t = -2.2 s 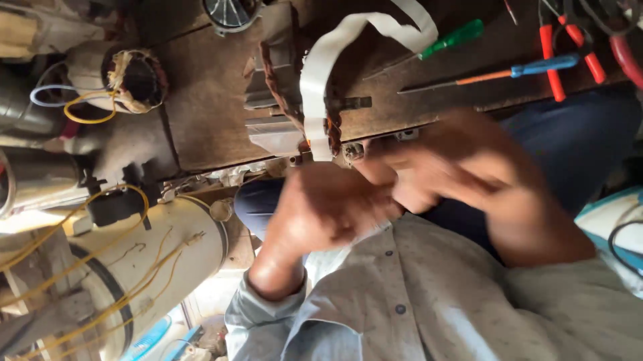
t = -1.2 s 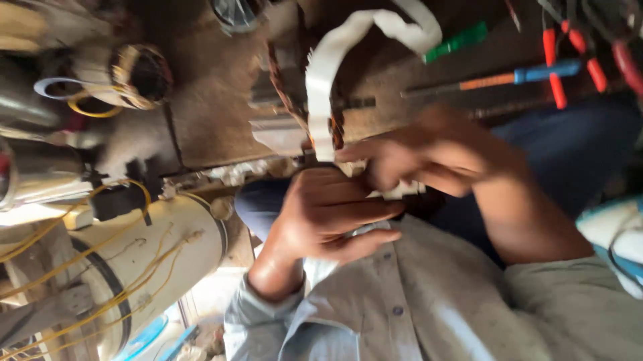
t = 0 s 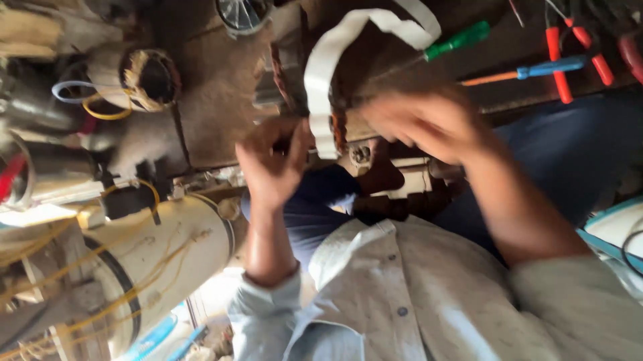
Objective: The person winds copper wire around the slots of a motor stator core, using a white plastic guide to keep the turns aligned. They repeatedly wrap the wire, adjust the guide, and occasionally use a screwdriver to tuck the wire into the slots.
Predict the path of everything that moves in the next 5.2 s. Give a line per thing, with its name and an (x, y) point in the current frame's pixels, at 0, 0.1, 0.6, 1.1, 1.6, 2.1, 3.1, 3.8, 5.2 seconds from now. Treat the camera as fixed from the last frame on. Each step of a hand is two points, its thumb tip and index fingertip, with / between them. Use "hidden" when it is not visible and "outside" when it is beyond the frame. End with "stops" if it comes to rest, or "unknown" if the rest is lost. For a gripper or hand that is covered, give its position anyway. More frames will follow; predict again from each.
motor stator core with copper windings: (329, 105) (330, 103) (330, 103) (324, 97) (337, 89) (337, 94) (330, 106) stops
white plastic guide strip: (330, 48) (330, 48) (330, 48) (352, 66) (362, 82) (369, 58) (331, 53) stops
thin copper wire: hidden (394, 148) (370, 129) (408, 124) hidden hidden hidden (413, 165) hidden
left hand: (295, 124)/(294, 126) (304, 139)/(306, 148) (292, 128)/(285, 149) (310, 125)/(309, 126) (320, 129)/(320, 122) (307, 121)/(309, 121) (309, 123)/(304, 126) (321, 153)/(315, 159) (305, 120)/(305, 131)
right hand: (380, 121)/(367, 114) (476, 160)/(450, 124) (442, 161)/(423, 158) (453, 130)/(441, 126) (450, 103)/(442, 93) (418, 113)/(414, 97) (383, 120)/(372, 111) (462, 177)/(445, 174) (391, 113)/(382, 118)

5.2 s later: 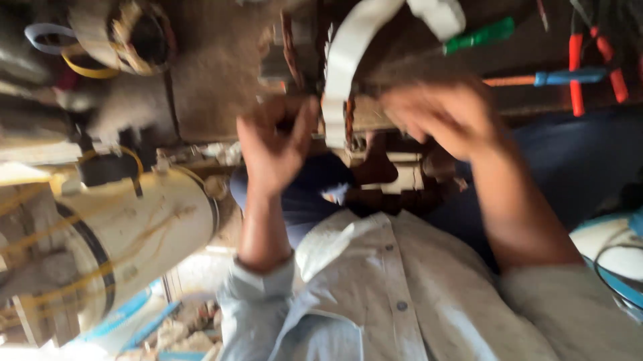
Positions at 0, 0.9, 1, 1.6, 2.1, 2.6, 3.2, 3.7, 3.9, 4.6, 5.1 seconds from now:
motor stator core with copper windings: (340, 92) (341, 87) (339, 90) (340, 89) (340, 89) (339, 90) (339, 88) (339, 88) (339, 88) (346, 78) (345, 78)
white plastic guide strip: (354, 32) (354, 32) (354, 32) (354, 32) (354, 32) (354, 32) (354, 32) (354, 32) (354, 32) (372, 27) (371, 34)
thin copper wire: hidden hidden hidden hidden hidden hidden (394, 132) (379, 116) hidden hidden hidden
left hand: (312, 103)/(310, 114) (333, 118)/(326, 134) (314, 101)/(311, 108) (306, 102)/(304, 110) (304, 102)/(300, 101) (309, 104)/(306, 105) (296, 105)/(289, 128) (341, 139)/(334, 133) (400, 223)/(402, 208) (318, 99)/(319, 100) (324, 94)/(325, 104)
right hand: (400, 105)/(390, 109) (387, 119)/(382, 130) (386, 105)/(378, 105) (427, 129)/(409, 125) (435, 124)/(417, 120) (404, 119)/(391, 115) (467, 162)/(455, 160) (454, 162)/(430, 151) (429, 155)/(406, 144) (413, 91)/(409, 95) (415, 84)/(408, 83)

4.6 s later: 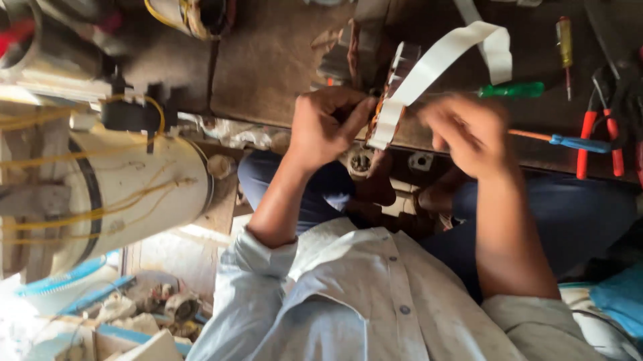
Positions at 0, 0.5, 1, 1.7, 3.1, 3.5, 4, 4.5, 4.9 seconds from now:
motor stator core with copper windings: (393, 95) (396, 94) (396, 94) (408, 100) (417, 101) (441, 103) (405, 101) (381, 106) (369, 108)
white plastic guide strip: (440, 55) (443, 60) (450, 59) (476, 83) (522, 103) (557, 135) (483, 99) (399, 84) (347, 85)
blue-handled screwdriver with orange shaft: (545, 137) (545, 137) (545, 137) (545, 137) (545, 137) (545, 137) (545, 137) (546, 143) (516, 144)
left hand: (365, 106)/(363, 108) (375, 103)/(370, 112) (376, 101)/(372, 97) (362, 144)/(368, 90) (372, 157)/(371, 86) (369, 184)/(364, 93) (380, 156)/(380, 98) (334, 132)/(327, 98) (330, 128)/(317, 95)
right hand: (444, 123)/(439, 126) (447, 117)/(440, 116) (455, 116)/(448, 117) (437, 128)/(440, 112) (452, 133)/(456, 113) (495, 142)/(493, 132) (534, 125)/(543, 121) (509, 147)/(504, 139) (431, 146)/(438, 141)

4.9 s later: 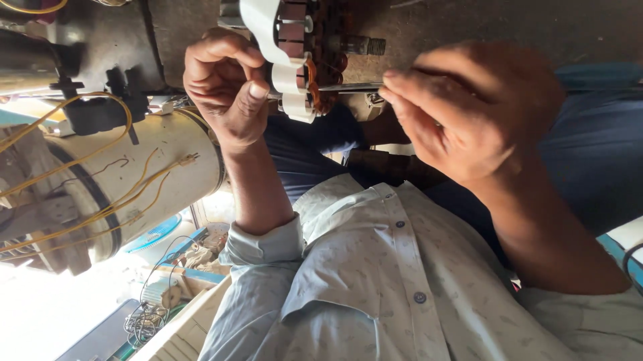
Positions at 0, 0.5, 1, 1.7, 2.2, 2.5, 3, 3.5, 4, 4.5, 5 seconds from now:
white plastic guide strip: (263, 25) (283, 30) (262, 25) (249, 6) outside outside outside (294, 3) outside stops
blue-handled screwdriver with orange shaft: (492, 82) (459, 94) (470, 130) (464, 122) (449, 65) (427, 56) (436, 68) (402, 63) (384, 58) (413, 47) (523, 53)
left hand: (266, 89)/(235, 48) (282, 83)/(252, 46) (276, 84)/(251, 50) (258, 101)/(227, 34) (307, 84)/(223, 52) (312, 93)/(245, 79) (313, 96)/(244, 84) (314, 97)/(249, 79) (313, 94)/(247, 77) (316, 94)/(246, 74) (283, 161)/(242, 86)
right hand: (390, 91)/(396, 84) (370, 101)/(381, 89) (357, 92)/(347, 75) (337, 114)/(336, 89) (383, 89)/(380, 71) (368, 94)/(369, 74) (397, 95)/(387, 78) (361, 92)/(353, 74) (330, 82)/(324, 55) (350, 75)/(325, 59) (508, 61)/(493, 62)

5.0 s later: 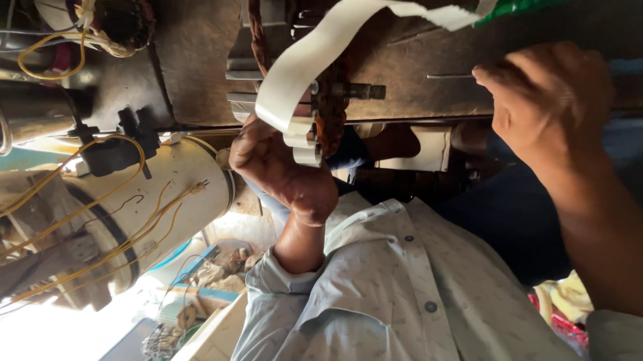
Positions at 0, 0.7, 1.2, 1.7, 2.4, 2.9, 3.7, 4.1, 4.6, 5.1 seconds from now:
motor stator core with copper windings: (318, 92) (283, 94) (306, 84) (304, 92) (306, 97) (306, 97) (314, 92) (322, 88) (321, 86) (315, 91)
white plastic guide strip: (306, 58) (259, 119) (350, 105) (302, 100) (291, 69) stops
blue-handled screwdriver with orange shaft: (522, 76) (577, 67) stops
left hand: (299, 202)/(255, 130) (343, 228)/(274, 106) (335, 242)/(301, 105) (318, 182)/(297, 92) (363, 234)/(356, 214) (372, 214)/(372, 206) (275, 99)/(274, 105) (295, 108)/(291, 107) (288, 107)/(283, 106) (280, 103)/(277, 102)
right hand: (508, 82)/(493, 84) (393, 99)/(401, 87) (442, 101)/(463, 60) (395, 98)/(403, 67) (411, 161)/(397, 159) (480, 210)/(468, 195) (426, 119)/(408, 91) (385, 110)/(376, 96) (393, 106)/(378, 94) (394, 122)/(380, 121)

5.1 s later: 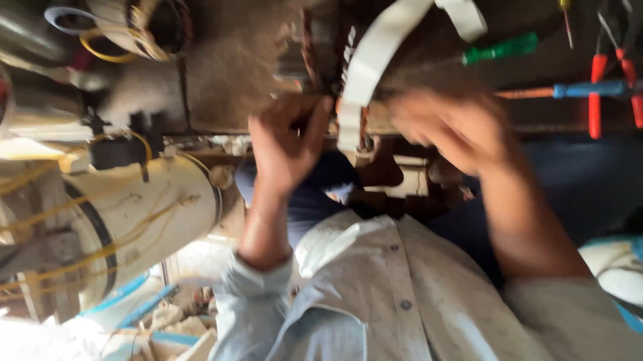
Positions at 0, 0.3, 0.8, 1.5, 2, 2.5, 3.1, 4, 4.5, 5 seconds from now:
motor stator core with copper windings: (352, 92) (352, 86) (352, 86) (350, 85) (364, 85) (357, 96) (360, 92) (363, 80) (362, 78) (356, 80)
white plastic guide strip: (382, 38) (382, 38) (382, 38) (412, 64) (424, 54) (380, 50) (395, 62) (401, 97) (403, 92) (404, 90)
green-handled screwdriver: (491, 52) (491, 52) (491, 52) (521, 76) (544, 94) (472, 121) (453, 121) hidden hidden hidden
left hand: (317, 102)/(312, 102) (389, 178)/(394, 167) (357, 147)/(356, 162) (350, 147)/(310, 70) (362, 154)/(315, 77) (350, 155)/(298, 90) (354, 157)/(310, 99) (376, 157)/(353, 118) (374, 155)/(352, 120) (373, 149)/(349, 110)
right hand: (411, 125)/(399, 124) (405, 137)/(394, 136) (425, 129)/(416, 128) (500, 74)/(508, 60) (521, 92)/(521, 75) (453, 119)/(423, 109) (448, 133)/(401, 105) (575, 144)/(553, 127) (574, 139)/(545, 118) (591, 134)/(564, 122)

